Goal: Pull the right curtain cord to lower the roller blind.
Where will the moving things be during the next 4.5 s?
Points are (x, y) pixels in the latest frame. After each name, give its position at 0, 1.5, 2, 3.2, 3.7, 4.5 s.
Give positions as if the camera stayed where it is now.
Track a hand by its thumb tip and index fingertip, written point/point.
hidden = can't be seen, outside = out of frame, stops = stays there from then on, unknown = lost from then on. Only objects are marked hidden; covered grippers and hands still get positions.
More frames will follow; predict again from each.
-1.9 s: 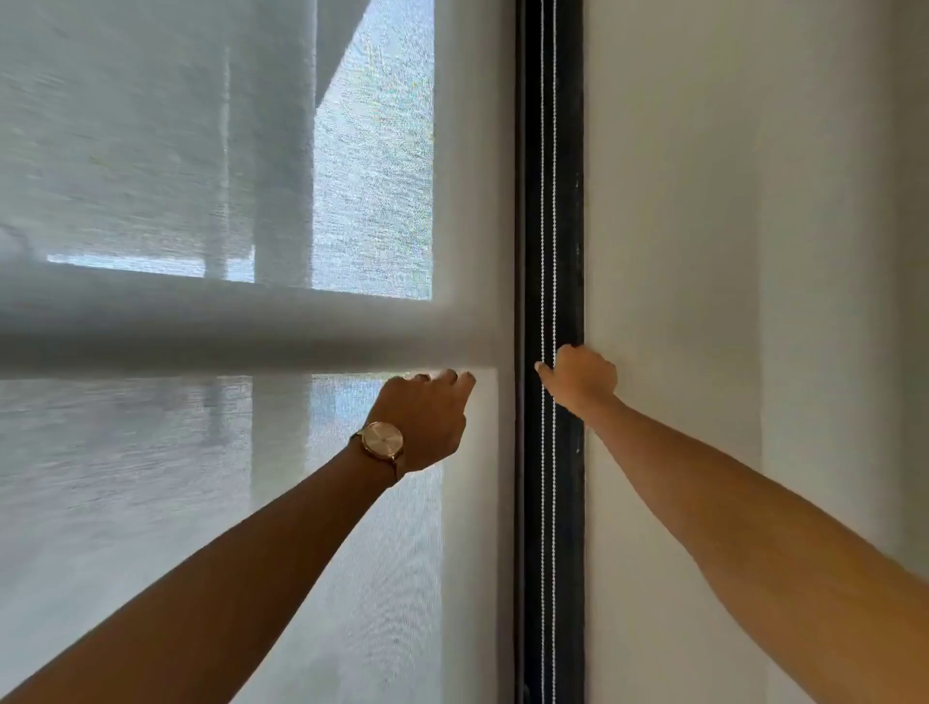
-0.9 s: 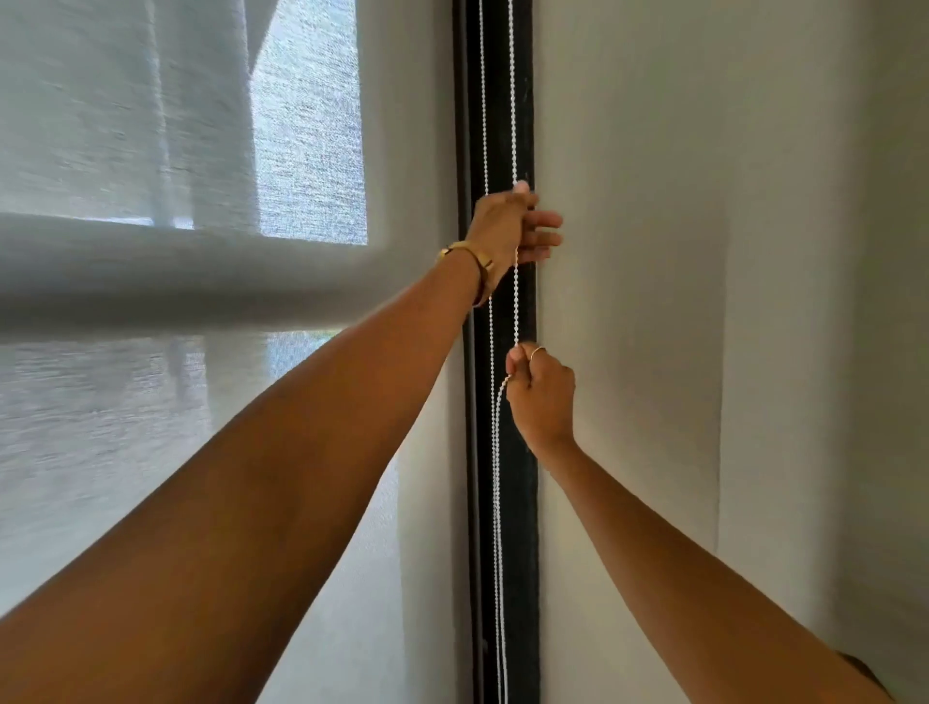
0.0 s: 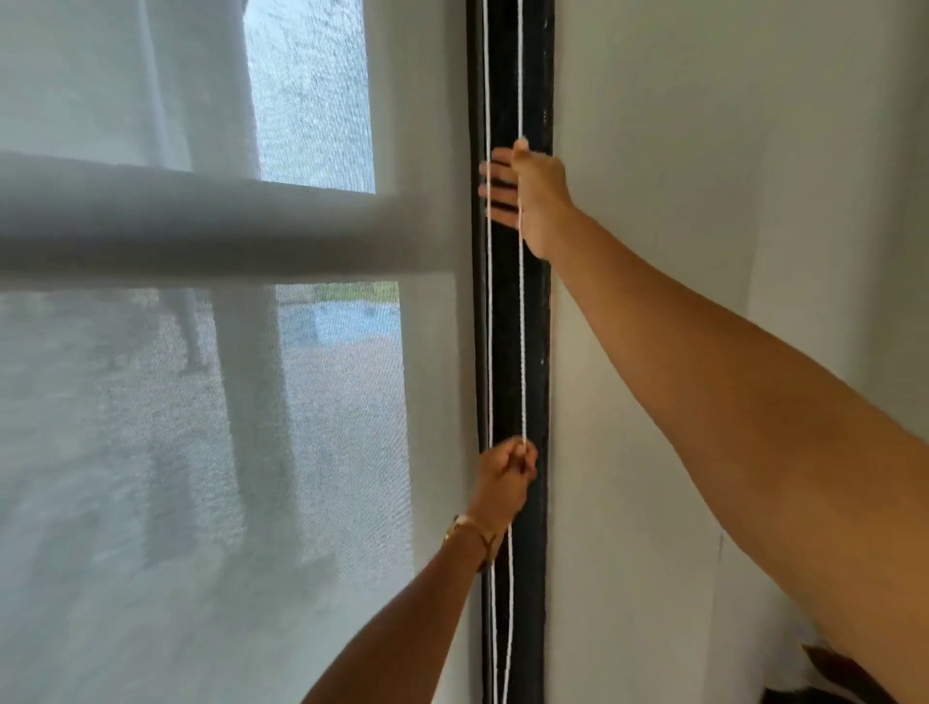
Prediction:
white beaded blind cord: (523, 356) (493, 335) (488, 328) (476, 331) (490, 357) (512, 331)
grey roller blind: (239, 341) (249, 323) (242, 326) (197, 320) (187, 318) (171, 248)
left hand: (518, 451)/(533, 470) (473, 228)/(505, 228) (488, 386)/(512, 401) (475, 177)/(507, 184) (496, 223)/(525, 233) (522, 450)/(539, 460)
right hand: (517, 146)/(488, 163) (506, 435)/(482, 456) (500, 161)/(477, 170) (476, 469)/(465, 485) (556, 166)/(490, 195) (521, 178)/(498, 168)

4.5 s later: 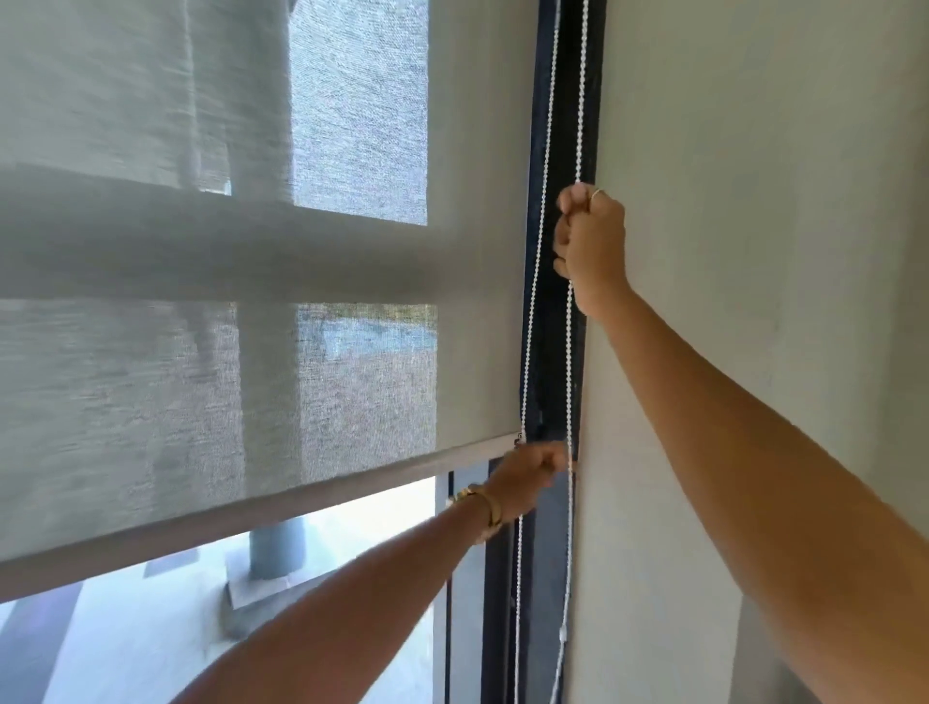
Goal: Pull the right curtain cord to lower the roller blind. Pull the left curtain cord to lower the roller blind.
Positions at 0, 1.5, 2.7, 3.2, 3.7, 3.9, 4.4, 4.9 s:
white beaded blind cord: (569, 356) (569, 297) (545, 354) (547, 363) hidden hidden hidden hidden
grey roller blind: (261, 269) (291, 158) (266, 146) (266, 146) (266, 146) (266, 146) hidden hidden
left hand: (562, 466)/(578, 476) (561, 327)/(581, 330) (520, 377)/(543, 389) (299, 418)/(314, 374) unknown
right hand: (578, 225)/(562, 216) (590, 153)/(558, 164) (538, 292)/(550, 264) (347, 389)/(340, 344) unknown

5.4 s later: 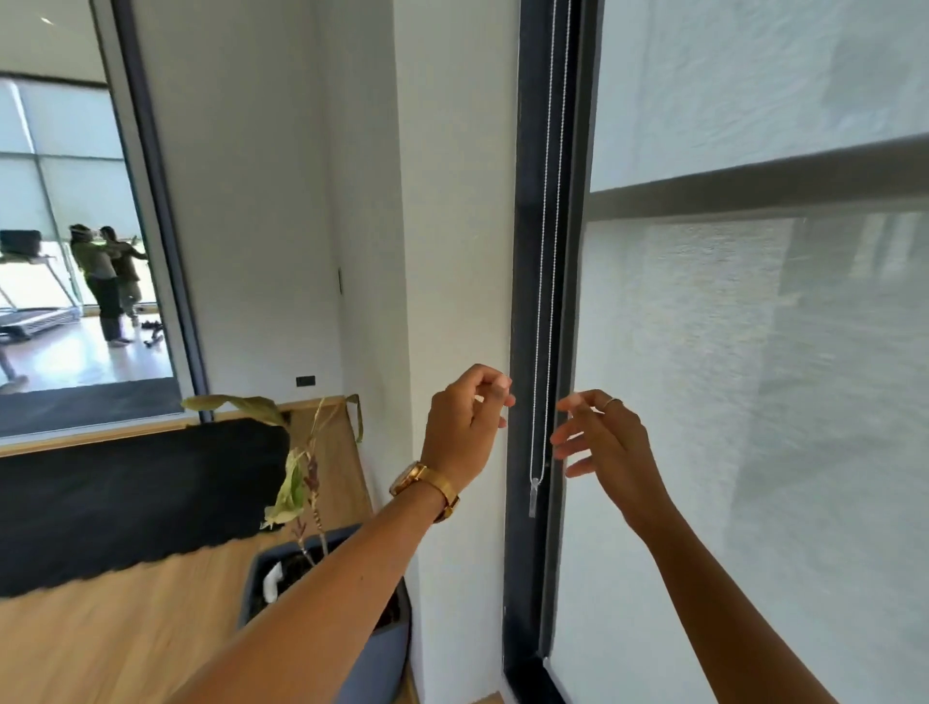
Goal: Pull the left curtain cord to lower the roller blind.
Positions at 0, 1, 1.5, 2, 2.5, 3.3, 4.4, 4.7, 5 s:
white beaded blind cord: (549, 254) (533, 292) (533, 266) (521, 237) (520, 248) (530, 253) (517, 245) (511, 249) (508, 250)
grey roller blind: (762, 341) (762, 341) (762, 341) (612, 246) (634, 253) (612, 237) (588, 241) (586, 243) (583, 221)
left hand: (499, 376)/(506, 384) (519, 307)/(524, 308) (523, 257)/(541, 262) (516, 122)/(528, 128) (524, 102)/(545, 103) (539, 266)/(534, 277) (526, 177)/(521, 179) (521, 187)/(516, 189) (520, 202)/(517, 217)
right hand: (573, 396)/(557, 411) (539, 259)/(536, 265) (547, 159)/(541, 164) (540, 193)/(524, 194) (526, 299)/(508, 299) (534, 140)/(528, 148) (537, 298)/(522, 313) (558, 201)/(534, 215) (529, 129)/(513, 145)

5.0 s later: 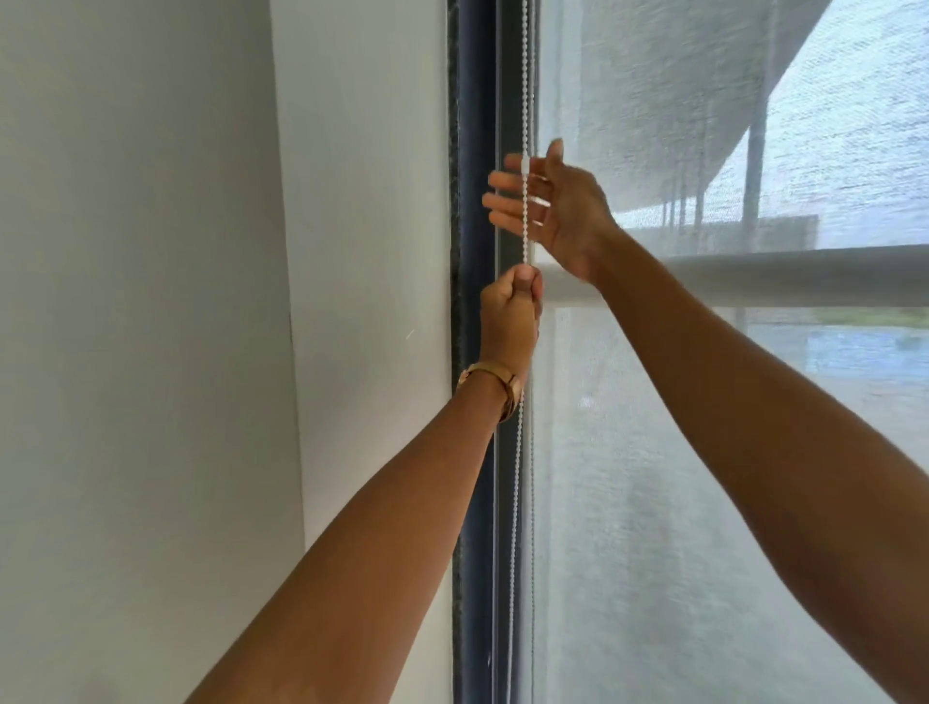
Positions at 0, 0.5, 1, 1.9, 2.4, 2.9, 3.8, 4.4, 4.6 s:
white beaded blind cord: (523, 356) (509, 370) (509, 373) (526, 361) (505, 353) (494, 364) (518, 361) (512, 356) (511, 350)
grey roller blind: (748, 312) (741, 314) (724, 356) (739, 328) (728, 308) (736, 262) (754, 227) (753, 197) (748, 196)
left hand: (523, 269)/(541, 296) (508, 415)/(522, 434) (522, 444)/(545, 443) (524, 219)/(553, 213) (501, 278)/(525, 287) (491, 403)/(510, 424) (460, 238)/(506, 251) (514, 159)/(543, 155) (515, 156)/(545, 152)
right hand: (554, 145)/(504, 168) (519, 155)/(482, 164) (533, 253)/(521, 249) (519, 437)/(519, 457) (548, 312)/(499, 328) (513, 123)/(491, 143) (536, 318)/(527, 316) (511, 442)/(511, 439) (511, 406)/(506, 421)

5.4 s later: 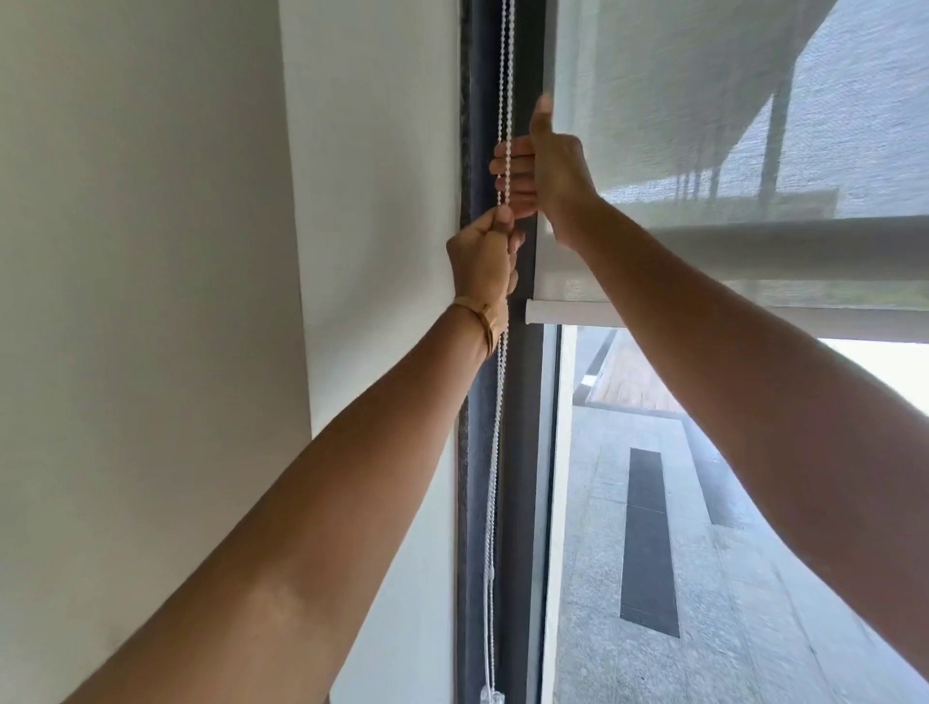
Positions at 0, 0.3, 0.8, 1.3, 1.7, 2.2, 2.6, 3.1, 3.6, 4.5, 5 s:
white beaded blind cord: (502, 356) (504, 342) (515, 322) (504, 303) (502, 312) (493, 308) (489, 314) (483, 310) stops
grey roller blind: (740, 167) (731, 148) (722, 130) (712, 116) (705, 115) (706, 114) (706, 114) (717, 115) (715, 108) (691, 109) (691, 109)
left hand: (504, 215)/(527, 215) (499, 249)/(523, 244) (508, 305)/(530, 301) (498, 326)/(520, 324) (494, 338)/(518, 334) (488, 330)/(515, 326) (484, 334)/(508, 331) (481, 322)/(507, 327) (484, 306)/(511, 310) (487, 325)/(510, 332) (481, 329)/(501, 336)
right hand: (543, 103)/(497, 158) (522, 60)/(483, 110) (520, 158)/(498, 160) (511, 208)/(488, 195) (508, 229)/(490, 212) (527, 223)/(512, 224) (513, 226)/(502, 264) (533, 240)/(526, 285) (525, 258)/(520, 301) (522, 243)/(517, 292) (521, 242)/(520, 287)

